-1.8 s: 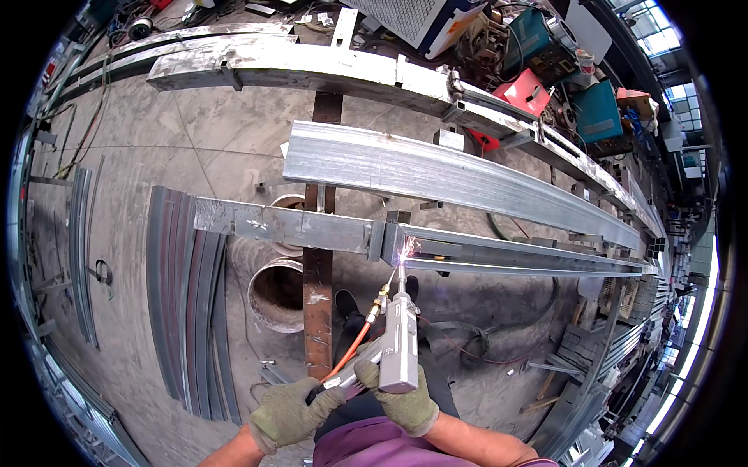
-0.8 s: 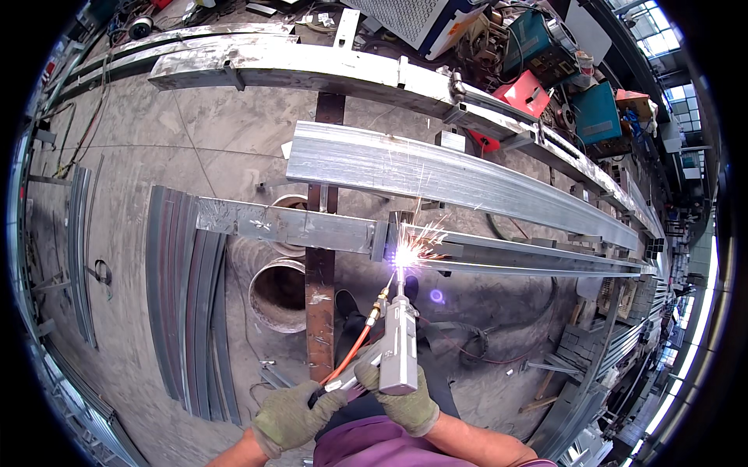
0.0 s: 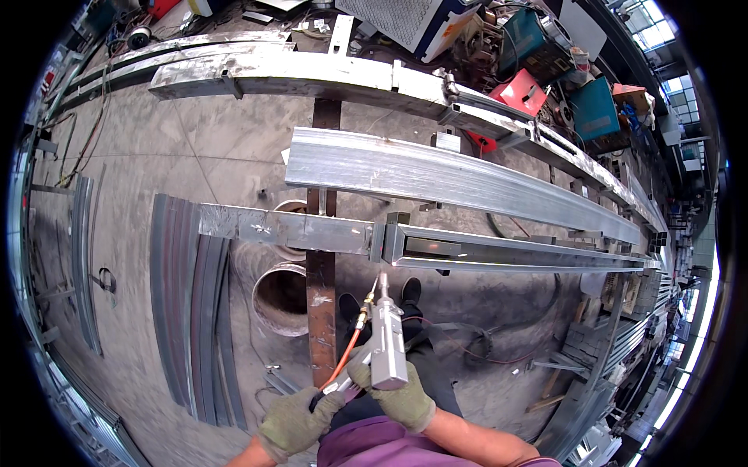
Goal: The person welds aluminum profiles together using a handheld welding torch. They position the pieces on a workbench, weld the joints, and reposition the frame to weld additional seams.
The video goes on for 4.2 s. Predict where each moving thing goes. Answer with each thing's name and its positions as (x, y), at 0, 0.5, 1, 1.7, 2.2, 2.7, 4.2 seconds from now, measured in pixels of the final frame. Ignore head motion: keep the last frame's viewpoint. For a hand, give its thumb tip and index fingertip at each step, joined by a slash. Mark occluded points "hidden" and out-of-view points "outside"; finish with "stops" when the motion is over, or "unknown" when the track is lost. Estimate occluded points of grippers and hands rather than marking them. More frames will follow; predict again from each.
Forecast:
handheld welding torch: (387, 339) (405, 352) (401, 344) (395, 343) (300, 322) (390, 310) (499, 237)
long narrow rectangular metal frame: (538, 255) (538, 255) (538, 255) (538, 255) (538, 255) (538, 255) (545, 282)
left hand: (344, 400)/(327, 406) (356, 409)/(337, 408) (357, 405)/(333, 408) (354, 403)/(332, 410) (338, 411)/(333, 411) (437, 353)/(426, 346) (526, 294)/(505, 296)
right hand: (355, 383)/(349, 366) (365, 387)/(370, 363) (362, 381)/(366, 362) (359, 381)/(363, 368) (358, 398)/(359, 352) (547, 293)/(551, 285) (592, 277)/(589, 277)

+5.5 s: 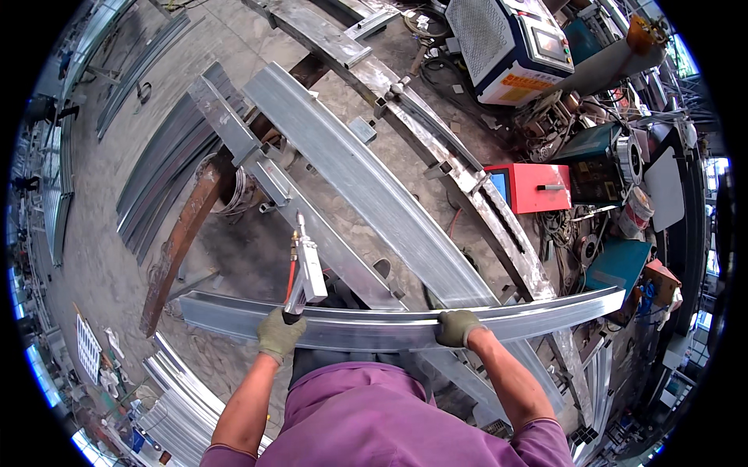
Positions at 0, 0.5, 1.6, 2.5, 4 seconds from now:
handheld welding torch: (309, 266) (343, 273) (333, 264) (235, 321) (229, 321)
long narrow rectangular metal frame: (397, 329) (360, 323) (365, 307) (255, 349) (277, 351)
left hand: (306, 321)/(293, 314) (315, 323)/(304, 307) (337, 322)/(326, 317) (210, 317)/(182, 320) (218, 311)/(195, 306)
right hand: (441, 333)/(443, 323) (451, 326)/(455, 307) (417, 316)/(419, 287) (246, 346)/(239, 334) (239, 344)/(234, 335)

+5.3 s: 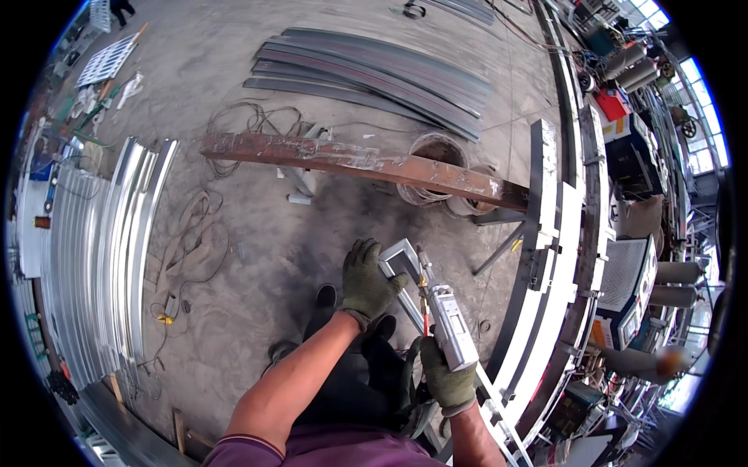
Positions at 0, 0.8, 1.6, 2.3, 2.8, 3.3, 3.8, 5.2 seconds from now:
handheld welding torch: (449, 325) (427, 333) (425, 333) (425, 336) (424, 335) (424, 338) (422, 342) (431, 346)
long narrow rectangular metal frame: (473, 385) (477, 390) (479, 392) (479, 394) (480, 396) stops
left hand: (402, 279)/(378, 246) (406, 284)/(388, 254) (404, 285)/(388, 255) (408, 283)/(389, 252) (409, 285)/(388, 253) (407, 288)/(390, 251) (403, 288)/(390, 250) (397, 295)/(380, 259)
right hand: (424, 344)/(432, 330) (399, 348)/(409, 332) (396, 347)/(404, 341) (400, 348)/(403, 347) (399, 346)/(402, 344) (399, 349)/(402, 347) (398, 351)/(403, 347) (406, 360)/(411, 348)

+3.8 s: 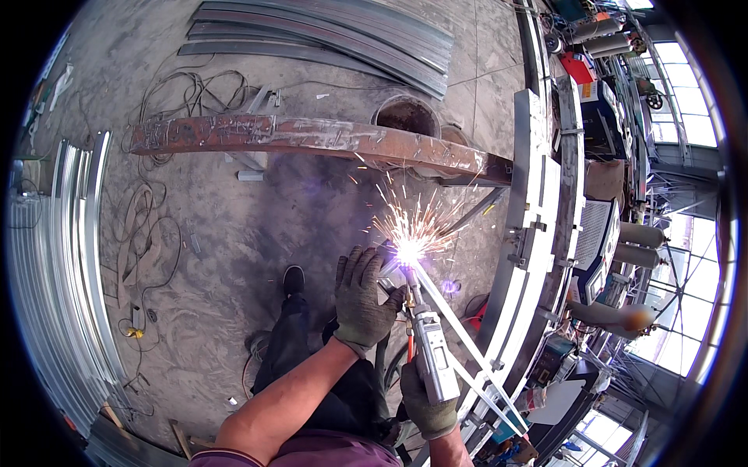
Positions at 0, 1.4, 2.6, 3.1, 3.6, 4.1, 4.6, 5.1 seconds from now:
handheld welding torch: (434, 354) (442, 356) (482, 352) (449, 353) (343, 330) (360, 312) (420, 336) (403, 354)
long narrow rectangular metal frame: (475, 377) (465, 362) stops
metal-handled hammer: hidden hidden hidden hidden (583, 295) (554, 291) (570, 277) (590, 259)
left hand: (400, 291)/(383, 253) (394, 300)/(371, 263) (455, 414)/(459, 365) (453, 410)/(454, 386) (399, 356)/(376, 328) (382, 339)/(372, 332) (435, 371)/(423, 352) (418, 387)/(396, 360)
right hand: (410, 366)/(415, 361) (418, 373)/(422, 361) (445, 371)/(449, 363) (431, 386)/(434, 366) (494, 341)/(500, 329) (545, 325)/(547, 327) (552, 294)/(552, 298) (581, 281)/(575, 279)

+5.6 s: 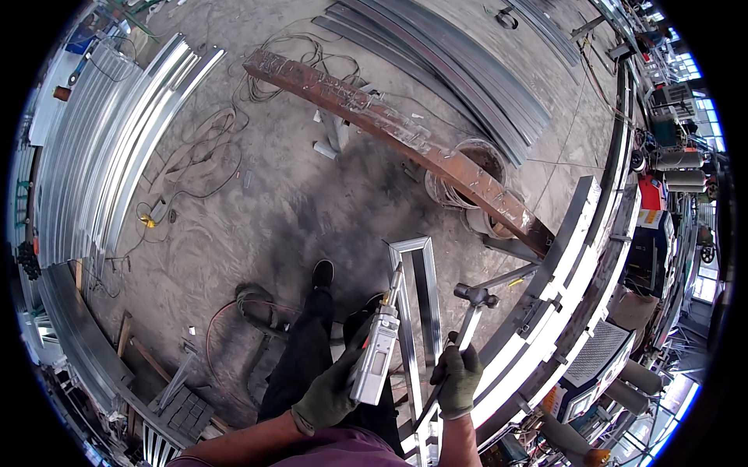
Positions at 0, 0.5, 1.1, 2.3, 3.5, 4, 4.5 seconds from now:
handheld welding torch: (375, 353) (376, 350) (381, 348) (384, 350) (469, 380) stops
metal-handled hammer: (466, 327) (460, 331) (457, 330) (458, 331) (460, 233) (447, 225) (427, 224)
left hand: (371, 393)/(364, 352) (371, 388)/(363, 346) (376, 386)/(369, 351) (378, 392)/(370, 353) (426, 369)/(449, 356) stops
right hand: (453, 347)/(452, 338) (443, 350)/(444, 340) (442, 350)/(440, 342) (444, 349)/(442, 345) (464, 226)/(479, 231) (435, 218)/(454, 219) (426, 225)/(445, 225)

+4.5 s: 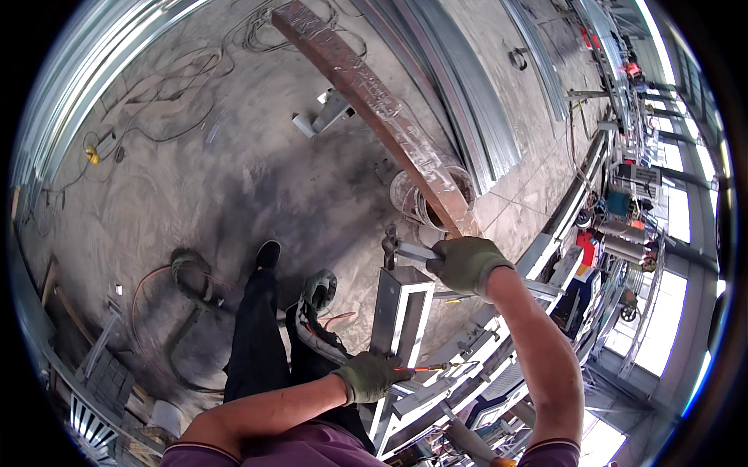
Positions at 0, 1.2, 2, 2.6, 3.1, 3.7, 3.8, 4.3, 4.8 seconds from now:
handheld welding torch: (427, 395) (385, 350) (421, 362) (471, 399) (464, 393) (377, 408) (359, 395) (317, 389) (303, 310)
long narrow rectangular metal frame: (388, 395) (405, 416) stops
metal-handled hammer: (418, 252) (456, 387) (482, 393) stops
left hand: (393, 383)/(409, 373) (373, 376)/(382, 357) (421, 402)/(413, 370) (423, 425)/(433, 397) (399, 423)/(401, 404) (314, 390)/(312, 365) (294, 372)/(290, 349) (250, 349)/(240, 323) (246, 262)/(235, 239)
right hand: (431, 263)/(441, 263) (442, 394)/(444, 392) (414, 404)/(432, 376) (449, 412)/(456, 403) (435, 401)/(445, 392) (370, 393)/(371, 385) (354, 382)/(356, 372) (321, 372)/(313, 356) (318, 287)/(316, 286)

